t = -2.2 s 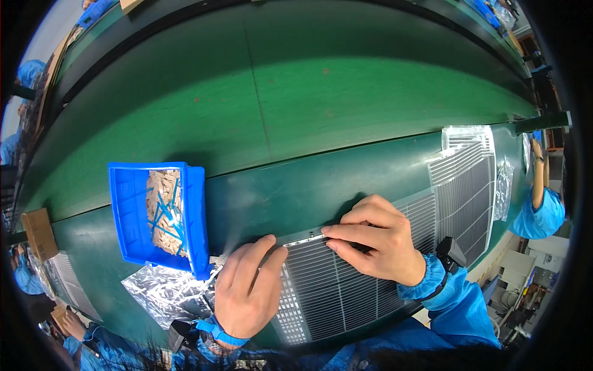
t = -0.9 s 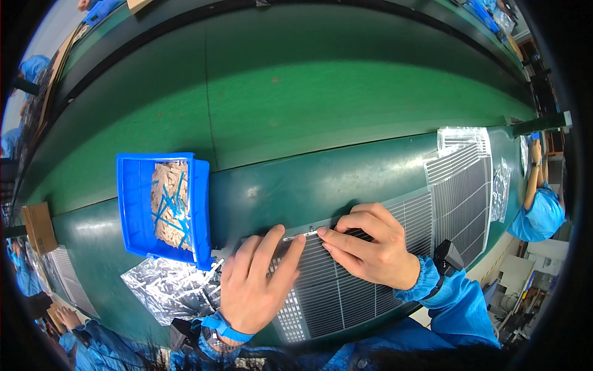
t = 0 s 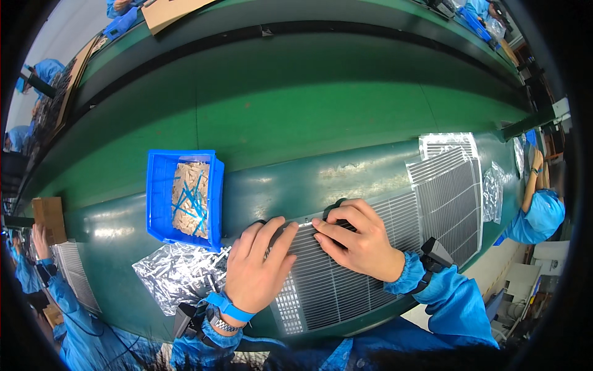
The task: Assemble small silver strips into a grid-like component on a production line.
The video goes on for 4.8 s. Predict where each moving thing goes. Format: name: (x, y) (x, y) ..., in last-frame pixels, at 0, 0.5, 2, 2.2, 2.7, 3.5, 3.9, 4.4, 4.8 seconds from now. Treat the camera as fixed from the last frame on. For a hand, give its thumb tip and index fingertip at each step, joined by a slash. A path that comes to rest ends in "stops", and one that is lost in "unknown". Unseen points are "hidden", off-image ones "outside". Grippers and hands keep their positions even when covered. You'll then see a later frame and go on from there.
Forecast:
left hand: (289, 260)/(293, 228) (295, 263)/(293, 227) (289, 279)/(298, 264) (292, 278)/(300, 266) (292, 278)/(301, 264) (291, 278)/(301, 263) (294, 278)/(304, 262) (291, 284)/(302, 263) (292, 285)/(303, 263)
right hand: (321, 237)/(317, 224) (320, 254)/(318, 227) (338, 267)/(330, 252) (339, 270)/(328, 242) (332, 272)/(321, 239) (329, 273)/(318, 238) (323, 273)/(313, 236) (322, 271)/(313, 235) (326, 272)/(319, 234)

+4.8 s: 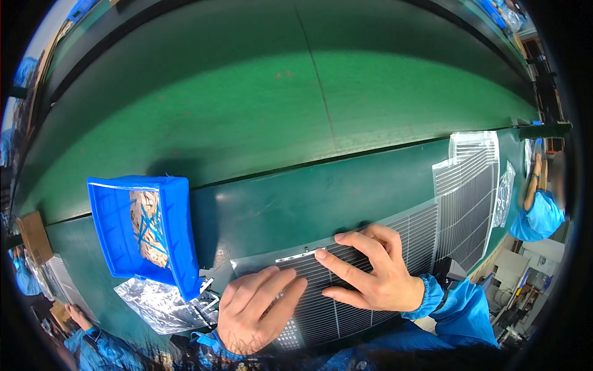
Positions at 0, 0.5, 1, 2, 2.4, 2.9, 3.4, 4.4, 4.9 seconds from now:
left hand: (288, 304)/(300, 284) (288, 300)/(301, 282) (290, 300)/(302, 283) (168, 288)/(168, 283) (206, 296)/(203, 291) (215, 280)/(208, 278) (202, 282)/(208, 271) (210, 284)/(206, 283) (201, 289)/(198, 290)
right hand: (326, 292)/(320, 256) (329, 288)/(327, 255) (329, 286)/(326, 251) (350, 287)/(343, 266) (363, 299)/(360, 288) (360, 300)/(358, 292) unknown

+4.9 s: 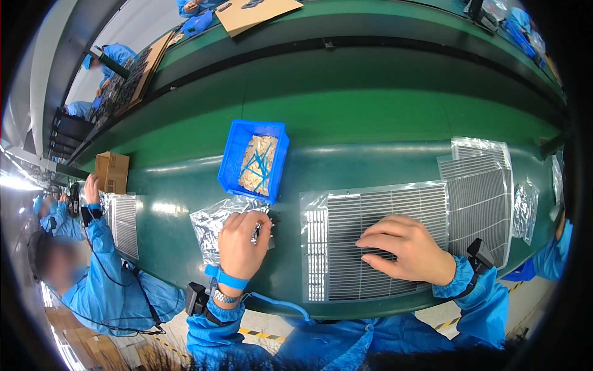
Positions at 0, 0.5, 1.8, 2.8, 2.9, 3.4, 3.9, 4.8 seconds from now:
thin silver strip: (258, 227) (342, 224) (351, 235) (350, 239) (350, 236) (349, 238) (380, 222) (361, 206)
left hand: (266, 225)/(264, 224) (332, 218)/(333, 214) (360, 239)/(359, 237) (360, 246)/(356, 242) (358, 238)/(351, 237) (358, 244)/(352, 239) (250, 189)/(249, 186) (327, 226)/(329, 216)
right hand: (366, 259)/(363, 246) (356, 240)/(357, 236) (373, 235)/(369, 231) (360, 245)/(353, 243) (365, 235)/(360, 225) (369, 243)/(366, 231) (398, 224)/(400, 213) (379, 212)/(377, 200)

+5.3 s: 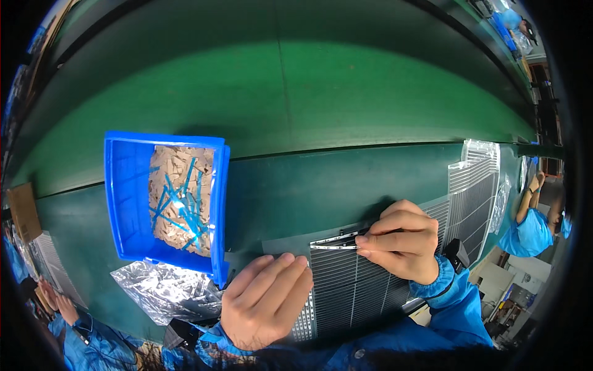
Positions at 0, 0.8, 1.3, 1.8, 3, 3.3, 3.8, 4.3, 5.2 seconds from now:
left hand: (299, 285)/(305, 274) (298, 287)/(307, 273) (298, 285)/(305, 273) (298, 286)/(308, 272) (305, 284)/(313, 254) (303, 282)/(313, 251) (303, 281)/(312, 250) (302, 280)/(311, 249) (315, 284)/(325, 249)
right hand: (354, 253)/(356, 243) (355, 252)/(356, 240) (357, 249)/(356, 240) (356, 247)/(356, 239) (355, 245)/(357, 239) stops

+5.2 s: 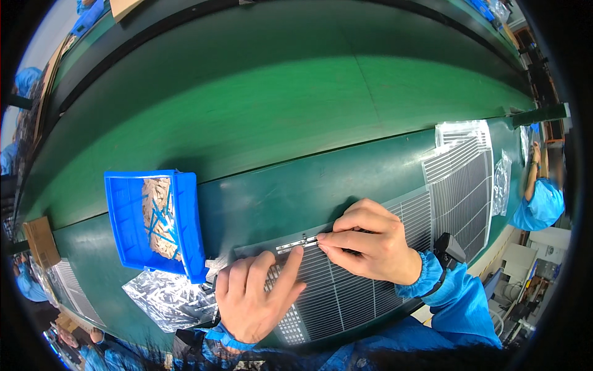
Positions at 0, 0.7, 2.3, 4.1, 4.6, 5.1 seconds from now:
right hand: (325, 245)/(324, 238) (327, 246)/(326, 236) (327, 247)/(327, 239) (327, 243)/(314, 241) (341, 228)/(328, 221) (356, 282)/(335, 260)

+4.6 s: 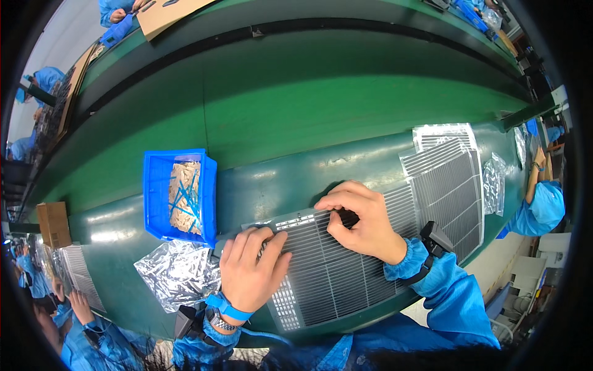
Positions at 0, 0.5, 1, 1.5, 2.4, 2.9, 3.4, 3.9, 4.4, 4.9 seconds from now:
thin silver strip with dark backing: hidden hidden hidden hidden (309, 264) (323, 238) (325, 242) (327, 266) stops
thin silver strip with dark backing: hidden hidden hidden hidden hidden (314, 248) (284, 240) (257, 232) stops
left hand: (285, 257)/(284, 233) (282, 259)/(279, 241) (235, 281)/(232, 273) (223, 281)/(220, 275) (300, 264)/(301, 262) (311, 248)/(314, 243) (250, 244)/(252, 237) (331, 281)/(331, 274) (327, 271)/(324, 266) (327, 271)/(324, 265)
right hand: (333, 215)/(321, 206) (350, 269)/(328, 244) (346, 279)/(325, 243) unknown

